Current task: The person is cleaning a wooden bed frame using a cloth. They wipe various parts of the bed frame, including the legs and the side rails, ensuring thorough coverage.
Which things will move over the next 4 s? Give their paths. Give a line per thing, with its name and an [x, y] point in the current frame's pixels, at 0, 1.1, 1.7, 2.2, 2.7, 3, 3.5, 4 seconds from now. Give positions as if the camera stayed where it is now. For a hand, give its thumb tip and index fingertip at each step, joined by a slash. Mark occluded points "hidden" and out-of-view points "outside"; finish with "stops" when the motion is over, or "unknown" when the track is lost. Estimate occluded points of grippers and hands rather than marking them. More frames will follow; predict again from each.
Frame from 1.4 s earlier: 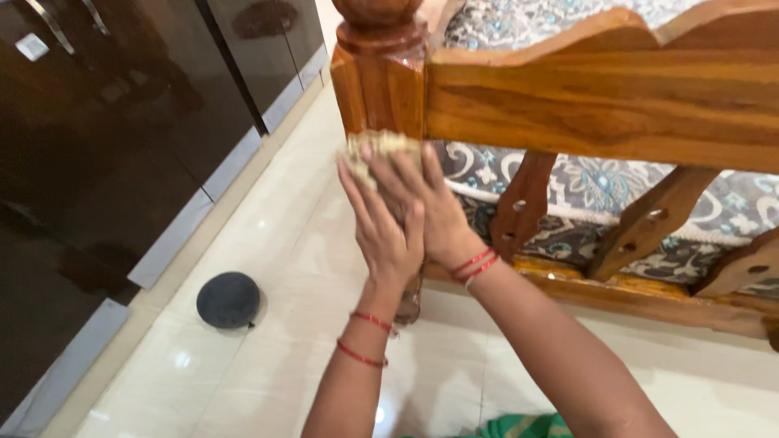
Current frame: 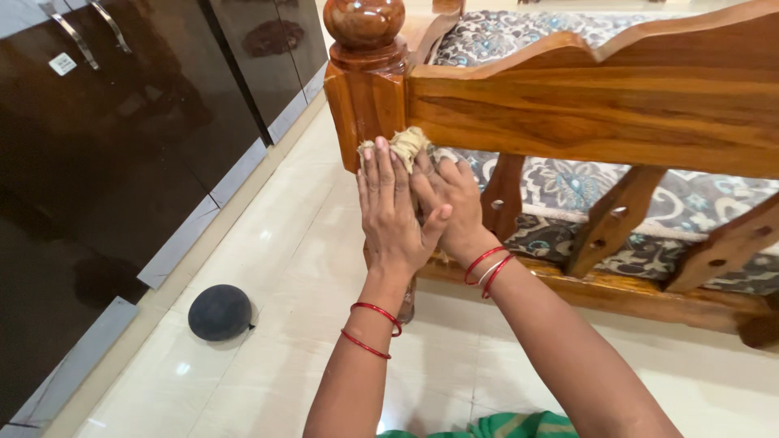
beige cleaning cloth: [400, 148] [566, 260] [566, 255] [581, 233] [615, 196] [639, 209] [707, 197] outside
left hand: [453, 205]/[392, 147] [558, 265]/[559, 255] [562, 236]/[562, 222] [552, 208]/[546, 186] [590, 197]/[589, 175] [607, 190]/[582, 171] [615, 152]/[609, 166] outside/[684, 4]
right hand: [410, 192]/[407, 169] [581, 235]/[579, 225] [566, 254]/[566, 247] [611, 221]/[604, 224] [655, 159]/[645, 160] [674, 190]/[659, 189] [738, 158]/[720, 166] outside

